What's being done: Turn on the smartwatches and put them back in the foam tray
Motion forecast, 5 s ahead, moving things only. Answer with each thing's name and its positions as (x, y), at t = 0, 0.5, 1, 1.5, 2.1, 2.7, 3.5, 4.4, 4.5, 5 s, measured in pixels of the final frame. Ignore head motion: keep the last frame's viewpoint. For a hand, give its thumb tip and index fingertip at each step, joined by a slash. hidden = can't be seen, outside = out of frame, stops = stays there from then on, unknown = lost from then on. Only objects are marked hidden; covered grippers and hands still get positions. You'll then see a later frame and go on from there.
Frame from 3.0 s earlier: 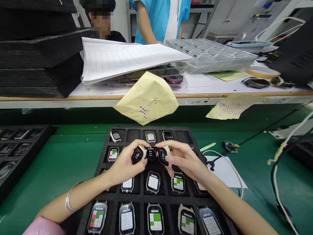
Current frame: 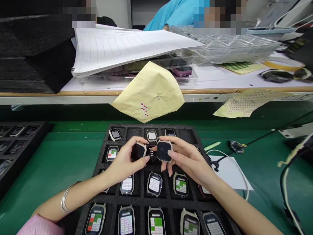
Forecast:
cream smartwatch: (139, 152) (140, 156) (139, 159) (138, 159) (139, 158) (138, 157) hidden (145, 154) (145, 155) (138, 156)
cream smartwatch: (164, 151) (167, 155) (167, 158) (167, 160) (167, 160) (169, 160) (168, 166) (169, 152) (169, 153) (169, 159)
left hand: (148, 156)/(147, 144) (148, 161)/(150, 150) (144, 165)/(150, 153) (143, 164)/(147, 155) (145, 162)/(148, 152) (144, 161)/(147, 153) unknown
right hand: (168, 151)/(159, 137) (168, 159)/(161, 145) (169, 160)/(160, 148) (168, 163)/(160, 151) (168, 164)/(160, 151) (168, 163)/(160, 151) (174, 177)/(158, 155) (169, 151)/(161, 137) (169, 151)/(160, 137) (170, 162)/(162, 148)

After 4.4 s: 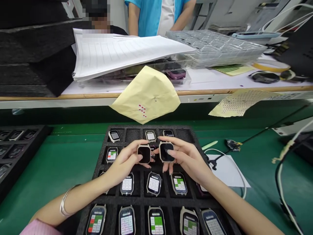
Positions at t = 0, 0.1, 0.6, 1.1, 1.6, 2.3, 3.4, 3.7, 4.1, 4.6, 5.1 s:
cream smartwatch: (144, 154) (144, 154) (137, 155) (138, 157) (137, 159) (138, 158) (135, 156) (141, 153) stops
cream smartwatch: (167, 151) (167, 152) (167, 157) (167, 158) (167, 158) (167, 159) (167, 159) (165, 153) (165, 154) (166, 155) (187, 137)
left hand: (143, 154)/(150, 142) (144, 155)/(150, 142) (145, 160)/(149, 148) (144, 161)/(150, 148) (144, 163)/(149, 149) (145, 163)/(150, 150) (145, 160)/(147, 147) (146, 154)/(149, 142) (141, 154)/(147, 139) (143, 154)/(148, 139) (146, 150)/(148, 139)
right hand: (167, 150)/(159, 136) (167, 150)/(158, 137) (168, 160)/(160, 148) (168, 161)/(158, 146) (169, 161)/(158, 146) (168, 162)/(157, 146) (169, 161)/(158, 144) (166, 152)/(156, 136) (166, 152)/(158, 135) (163, 156)/(157, 137) (181, 144)/(179, 130)

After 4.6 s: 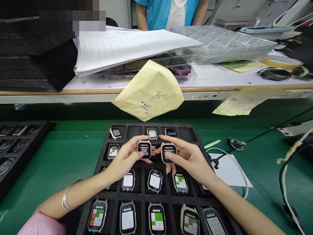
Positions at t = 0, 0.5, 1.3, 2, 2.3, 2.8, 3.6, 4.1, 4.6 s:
cream smartwatch: (144, 149) (143, 148) (141, 150) (136, 145) (137, 149) (138, 154) stops
cream smartwatch: (169, 153) (189, 135) (188, 134) stops
cream smartwatch: (171, 133) (171, 133) (166, 133) (164, 148) (168, 153) (167, 154) (167, 160) stops
left hand: (145, 151)/(150, 136) (148, 148)/(150, 136) (148, 152)/(149, 137) (147, 148)/(145, 134) (149, 153)/(147, 138) (146, 158)/(151, 145) stops
right hand: (165, 153)/(159, 134) (183, 142)/(181, 128) (164, 134)/(166, 131) (170, 147)/(159, 132) (175, 152)/(161, 139) (175, 155)/(160, 140) (174, 162)/(159, 146) stops

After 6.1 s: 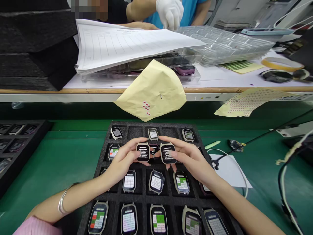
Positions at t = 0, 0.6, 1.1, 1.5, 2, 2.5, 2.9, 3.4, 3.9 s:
cream smartwatch: (143, 152) (142, 151) (142, 150) (137, 151) (137, 153) (137, 155) (137, 154) (137, 155) (135, 153)
cream smartwatch: (168, 153) (167, 154) (168, 151) (167, 153) (163, 150) (164, 150) (164, 151) (163, 153) (163, 157)
left hand: (142, 151)/(149, 139) (147, 151)/(149, 137) (142, 150)/(148, 137) (146, 156)/(147, 141) (144, 157)/(147, 143) (144, 159)/(148, 146) (145, 158)/(148, 144) (145, 160)/(149, 146) (144, 157)/(146, 142)
right hand: (167, 151)/(158, 136) (170, 146)/(159, 139) (170, 147)/(160, 134) (169, 148)/(160, 138) (169, 148)/(158, 133) (169, 149)/(159, 135) (168, 150)/(159, 137) (165, 152)/(157, 140) (165, 155)/(157, 145)

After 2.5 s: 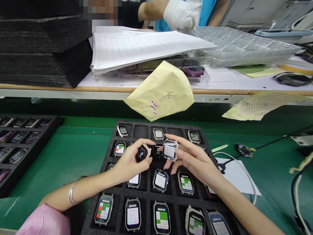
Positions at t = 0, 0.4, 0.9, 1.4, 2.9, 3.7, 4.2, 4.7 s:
cream smartwatch: (143, 153) (143, 152) (143, 153) (142, 151) (150, 152) stops
cream smartwatch: (170, 149) (170, 150) (170, 153) (169, 156) (171, 151) (173, 149) (173, 151) (178, 155)
left hand: (150, 157)/(155, 145) (151, 157)/(155, 143) (151, 158)/(155, 144) (150, 155)/(152, 141) (155, 152)/(156, 142) (154, 152)/(155, 143) (152, 151)/(155, 142) (150, 148)/(153, 143)
right hand: (175, 149)/(166, 134) (175, 150)/(165, 136) (172, 151)/(164, 139) (171, 154)/(163, 144) (174, 147)/(165, 139) (175, 144)/(167, 137) (175, 144)/(167, 138) (174, 149)/(169, 141)

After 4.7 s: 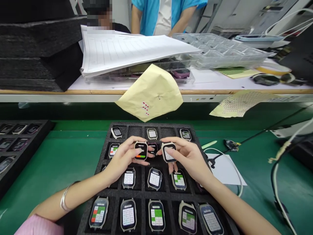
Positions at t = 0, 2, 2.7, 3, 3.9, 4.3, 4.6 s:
cream smartwatch: (141, 151) hidden hidden (103, 179) (134, 170) stops
cream smartwatch: (169, 152) hidden (189, 171) (174, 169) (172, 173) (172, 174) (173, 180)

